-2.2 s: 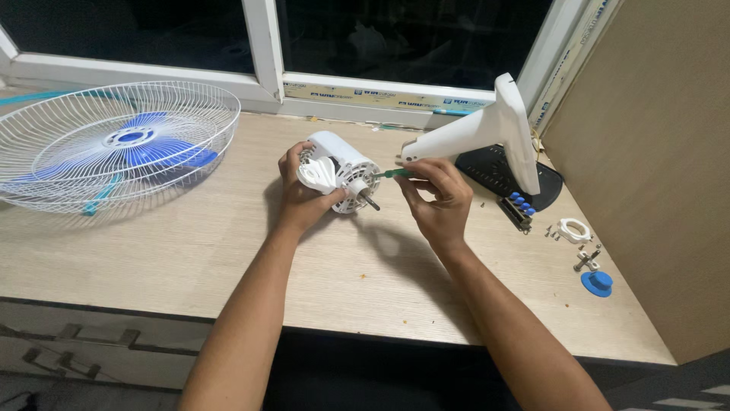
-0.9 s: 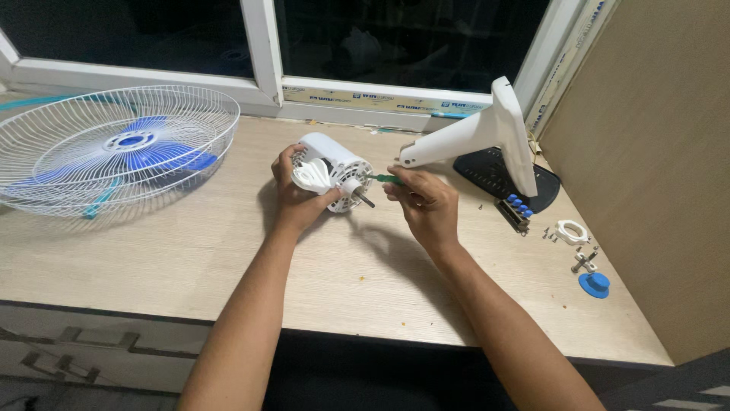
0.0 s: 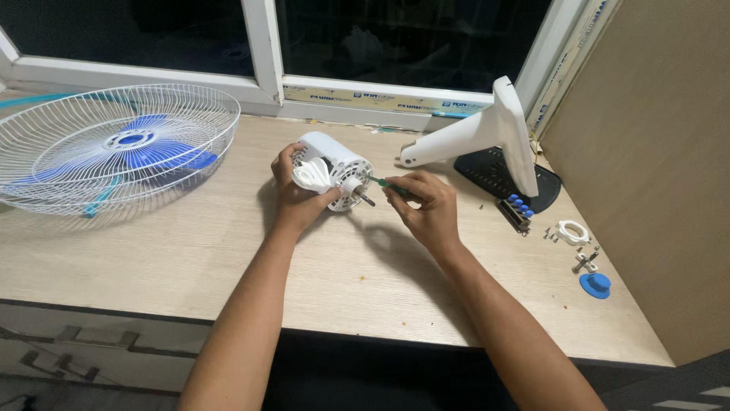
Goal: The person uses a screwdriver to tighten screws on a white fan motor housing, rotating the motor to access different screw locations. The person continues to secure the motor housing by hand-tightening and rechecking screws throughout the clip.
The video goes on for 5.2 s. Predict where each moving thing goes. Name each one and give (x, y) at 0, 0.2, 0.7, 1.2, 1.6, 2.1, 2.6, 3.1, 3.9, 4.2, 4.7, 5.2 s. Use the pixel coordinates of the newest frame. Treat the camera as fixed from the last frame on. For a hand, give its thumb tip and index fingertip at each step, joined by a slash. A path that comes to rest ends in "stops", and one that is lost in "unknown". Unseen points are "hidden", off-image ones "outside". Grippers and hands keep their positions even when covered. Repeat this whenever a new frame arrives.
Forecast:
white fan motor housing: (333, 169) (332, 168) (332, 168) (332, 167) (330, 167) (331, 168) (332, 168) (332, 169) (331, 168) (332, 167) (331, 169) (348, 173)
green-handled screwdriver: (389, 185) (386, 182) (387, 180) (386, 182) (385, 183) (384, 184) (384, 186) (386, 191) (386, 187) (386, 187) (385, 191) (406, 187)
left hand: (341, 192)/(300, 145) (341, 191)/(298, 145) (339, 192)/(298, 144) (340, 191)/(298, 145) (338, 193)/(298, 146) (341, 192)/(298, 145) (340, 192)/(298, 145) (339, 192)/(299, 145) (342, 192)/(298, 145) (342, 192)/(298, 145) (339, 194)/(298, 145) (355, 199)/(315, 149)

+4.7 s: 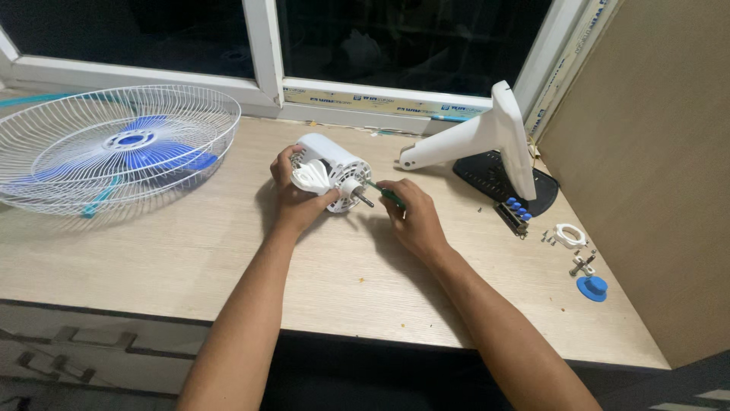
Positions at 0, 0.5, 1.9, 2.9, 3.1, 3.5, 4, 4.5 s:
white fan motor housing: (332, 170) (349, 175) (364, 180) stops
green-handled screwdriver: (386, 193) (407, 189) (415, 189) (419, 189) (429, 182) (447, 179) (494, 183) (493, 197)
left hand: (340, 196)/(300, 147) (356, 201)/(316, 151) (372, 206)/(336, 155) stops
right hand: (382, 200)/(378, 188) (392, 190)/(397, 189) (391, 189)/(391, 194) (402, 186)/(400, 184) (410, 185)/(412, 182) (434, 175)/(437, 165) (485, 188)/(496, 183) (486, 207)/(496, 196)

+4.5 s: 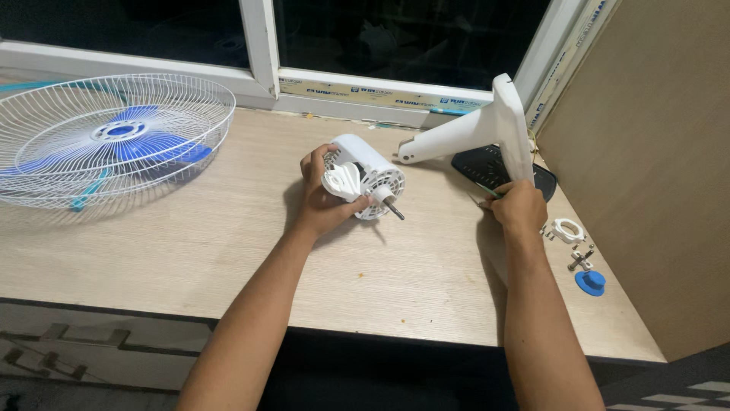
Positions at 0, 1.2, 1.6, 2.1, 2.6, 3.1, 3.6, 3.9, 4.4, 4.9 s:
white fan motor housing: (364, 175) (363, 169) (364, 167) (355, 170) (346, 176) stops
green-handled screwdriver: (493, 193) (424, 179) (427, 177) (430, 174) (413, 193) (404, 198) (398, 205) (398, 206) (399, 205) (394, 198)
left hand: (372, 203)/(336, 147) (369, 200)/(332, 151) (362, 187)/(334, 147) (308, 152)/(315, 155) (336, 162)/(314, 145) (360, 198)/(350, 157) (356, 187)/(350, 154) (356, 189)/(349, 155) (357, 185)/(325, 135) (359, 190)/(313, 139)
right hand: (485, 203)/(495, 192) (411, 177)/(398, 178) (415, 175)/(401, 173) (418, 170)/(402, 169) (414, 184)/(404, 194) (407, 190)/(399, 204) (398, 194)/(388, 209) (398, 193)/(386, 206) (399, 192)/(388, 208) (394, 192)/(383, 202)

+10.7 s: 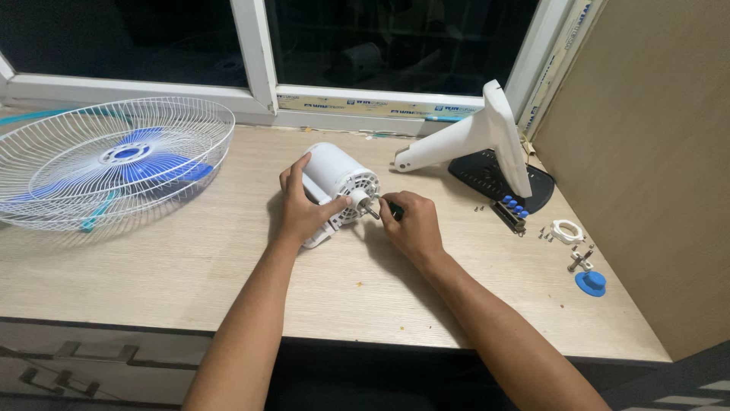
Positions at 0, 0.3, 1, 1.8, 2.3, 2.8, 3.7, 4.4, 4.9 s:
left hand: (351, 201)/(308, 154) (349, 202)/(307, 155) (349, 202)/(307, 155) (347, 204)/(307, 158) (349, 203)/(306, 156) (350, 202)/(307, 154) (370, 214)/(375, 212) (370, 212)/(371, 209) (368, 212)/(371, 207)

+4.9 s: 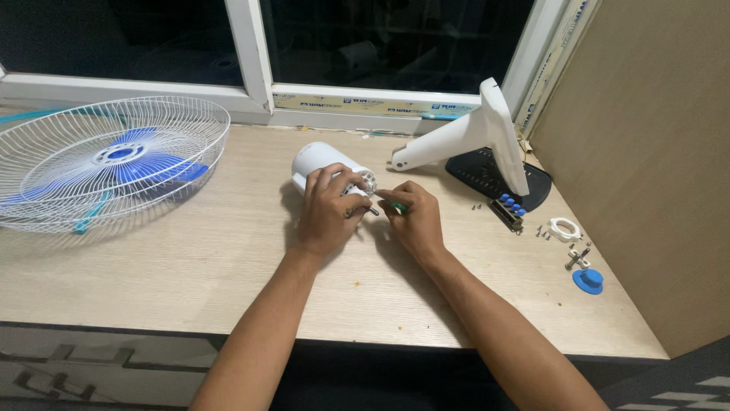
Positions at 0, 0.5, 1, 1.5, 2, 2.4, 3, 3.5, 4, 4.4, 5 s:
green-handled screwdriver: (391, 203) (391, 203) (392, 201) (404, 178) (401, 184) (402, 167) (406, 188) stops
left hand: (366, 211)/(369, 206) (370, 212)/(364, 206) (343, 172)/(331, 182) (306, 162)/(299, 179) (313, 167)/(305, 181) (318, 170)/(307, 183) (335, 186)/(299, 161) (343, 191)/(299, 154) (348, 201)/(302, 154) stops
right hand: (380, 205)/(377, 191) (381, 202)/(380, 196) (381, 202)/(381, 193) (405, 180)/(400, 173) (381, 190)/(388, 157) (391, 178)/(405, 184) (394, 187)/(397, 183) (402, 181)/(398, 181) (393, 186)/(395, 186) stops

